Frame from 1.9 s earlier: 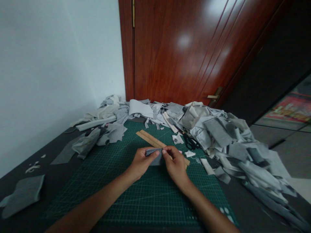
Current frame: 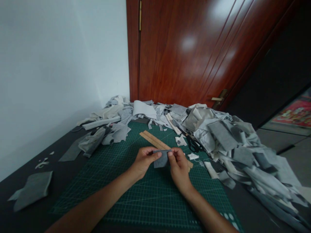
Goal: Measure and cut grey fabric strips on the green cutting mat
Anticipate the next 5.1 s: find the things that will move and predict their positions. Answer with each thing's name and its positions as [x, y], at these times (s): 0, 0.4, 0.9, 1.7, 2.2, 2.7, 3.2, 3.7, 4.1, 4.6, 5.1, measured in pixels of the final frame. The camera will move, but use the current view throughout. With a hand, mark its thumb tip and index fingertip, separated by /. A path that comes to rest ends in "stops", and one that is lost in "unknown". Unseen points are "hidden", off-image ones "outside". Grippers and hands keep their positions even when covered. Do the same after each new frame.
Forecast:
small grey fabric piece: [161, 159] [160, 160] [161, 164] [161, 165] [161, 160] [162, 152] [162, 152] [163, 155] [162, 156] [162, 156] [160, 160]
right hand: [170, 151]/[169, 155] [165, 153]/[163, 154] [165, 154]/[164, 156] [163, 155]/[165, 159] [162, 154]/[164, 156] [162, 162]/[157, 162] [165, 154]/[172, 145] [167, 150]/[167, 153] stops

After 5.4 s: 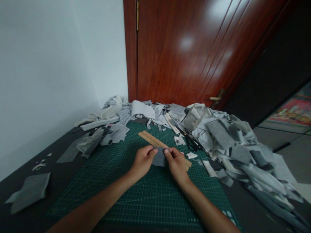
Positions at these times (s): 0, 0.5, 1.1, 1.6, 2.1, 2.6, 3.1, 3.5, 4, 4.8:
small grey fabric piece: [159, 157] [159, 156] [160, 155] [158, 153] [156, 156] [159, 154] [161, 156] [160, 157] [158, 164] [158, 163]
left hand: [158, 149]/[157, 156] [156, 149]/[152, 157] [158, 148]/[154, 157] [157, 145]/[155, 153] [159, 148]/[157, 154] [159, 148]/[156, 155] [161, 153]/[159, 163] [158, 151]/[159, 159] [161, 156]/[160, 160] [159, 157]/[159, 162]
right hand: [166, 149]/[164, 155] [165, 149]/[163, 151] [166, 150]/[165, 156] [165, 151]/[167, 140] [161, 162]/[154, 161] [163, 152]/[163, 146] [165, 152]/[165, 156] [164, 155]/[163, 158] [166, 158]/[159, 151] [159, 161]/[159, 163]

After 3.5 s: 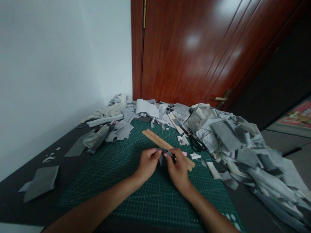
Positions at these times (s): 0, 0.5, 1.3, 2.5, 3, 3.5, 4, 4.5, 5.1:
small grey fabric piece: [163, 155] [162, 163] [161, 162] [163, 163] [163, 162] [163, 162] [162, 162] [163, 159] [164, 158]
left hand: [162, 150]/[163, 158] [165, 155]/[164, 159] [163, 156]/[163, 161] [165, 158]/[161, 165] [169, 159]/[164, 164] [167, 157]/[164, 163] [165, 156]/[164, 160] [165, 156]/[165, 156] [167, 158]/[166, 159]
right hand: [168, 154]/[166, 157] [170, 158]/[163, 150] [163, 160]/[163, 162] [163, 159]/[167, 158] [164, 157]/[168, 156] [164, 159]/[167, 157] [163, 160]/[166, 157] [164, 162]/[166, 151] [168, 151]/[168, 153]

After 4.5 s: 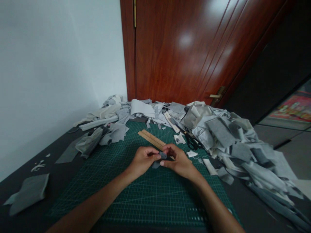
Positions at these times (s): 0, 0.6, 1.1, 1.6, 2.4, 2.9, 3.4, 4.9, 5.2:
small grey fabric piece: [159, 160] [161, 159] [165, 153] [158, 151] [154, 148] [160, 155] [160, 156] stops
left hand: [161, 156]/[161, 157] [163, 158]/[162, 159] [159, 153]/[158, 147] [157, 146]/[164, 151] [158, 149]/[161, 150] [157, 159]/[166, 156] [156, 158]/[163, 158] [162, 155]/[164, 156] [161, 154]/[164, 158]
right hand: [160, 163]/[162, 151] [164, 152]/[164, 154] [165, 152]/[164, 152] [162, 161]/[155, 162] [155, 167]/[153, 162] [161, 159]/[161, 155] [162, 159]/[160, 158] [163, 155]/[161, 155] [164, 154]/[164, 157]

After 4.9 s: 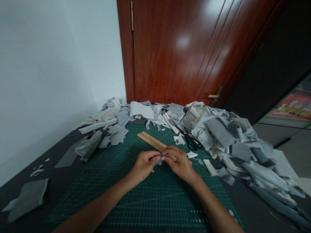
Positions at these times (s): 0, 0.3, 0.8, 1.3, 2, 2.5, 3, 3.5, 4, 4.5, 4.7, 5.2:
small grey fabric piece: [159, 160] [159, 160] [159, 160] [160, 157] [160, 158] [160, 157] [164, 156] [163, 156] [162, 158] [161, 161] stops
left hand: [162, 157]/[164, 158] [160, 156]/[164, 160] [160, 157]/[162, 162] [159, 155]/[160, 158] [157, 147]/[162, 154] [162, 154]/[162, 158] [162, 155]/[163, 158] [160, 155]/[161, 157] [162, 156]/[161, 155] [162, 154]/[159, 157] [162, 155]/[159, 156] [158, 151]/[159, 154]
right hand: [163, 157]/[161, 157] [163, 156]/[163, 158] [162, 155]/[160, 157] [157, 157]/[160, 156] [167, 149]/[166, 154] [160, 155]/[163, 149] [161, 156]/[162, 158] [158, 158]/[159, 156] [161, 155]/[160, 156] [160, 154]/[161, 159] stops

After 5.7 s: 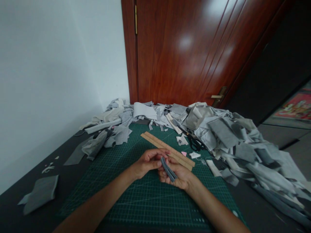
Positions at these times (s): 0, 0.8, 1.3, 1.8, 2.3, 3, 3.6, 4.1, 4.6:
small grey fabric piece: [168, 169] [163, 152] [162, 153] [161, 155] [162, 154] [163, 153] [159, 153] [160, 164] [160, 163]
left hand: [163, 163]/[167, 159] [159, 149]/[156, 152] [161, 151]/[156, 153] [163, 152]/[161, 149] [161, 151]/[160, 150] [160, 149]/[162, 152] [162, 150]/[163, 153] [167, 161]/[162, 167] [164, 158]/[161, 166]
right hand: [164, 162]/[160, 161] [165, 153]/[165, 153] [167, 151]/[168, 156] [166, 153]/[167, 157] [167, 151]/[168, 158] [168, 152]/[168, 156] [159, 164]/[158, 159] [163, 156]/[161, 157] [163, 155]/[161, 157]

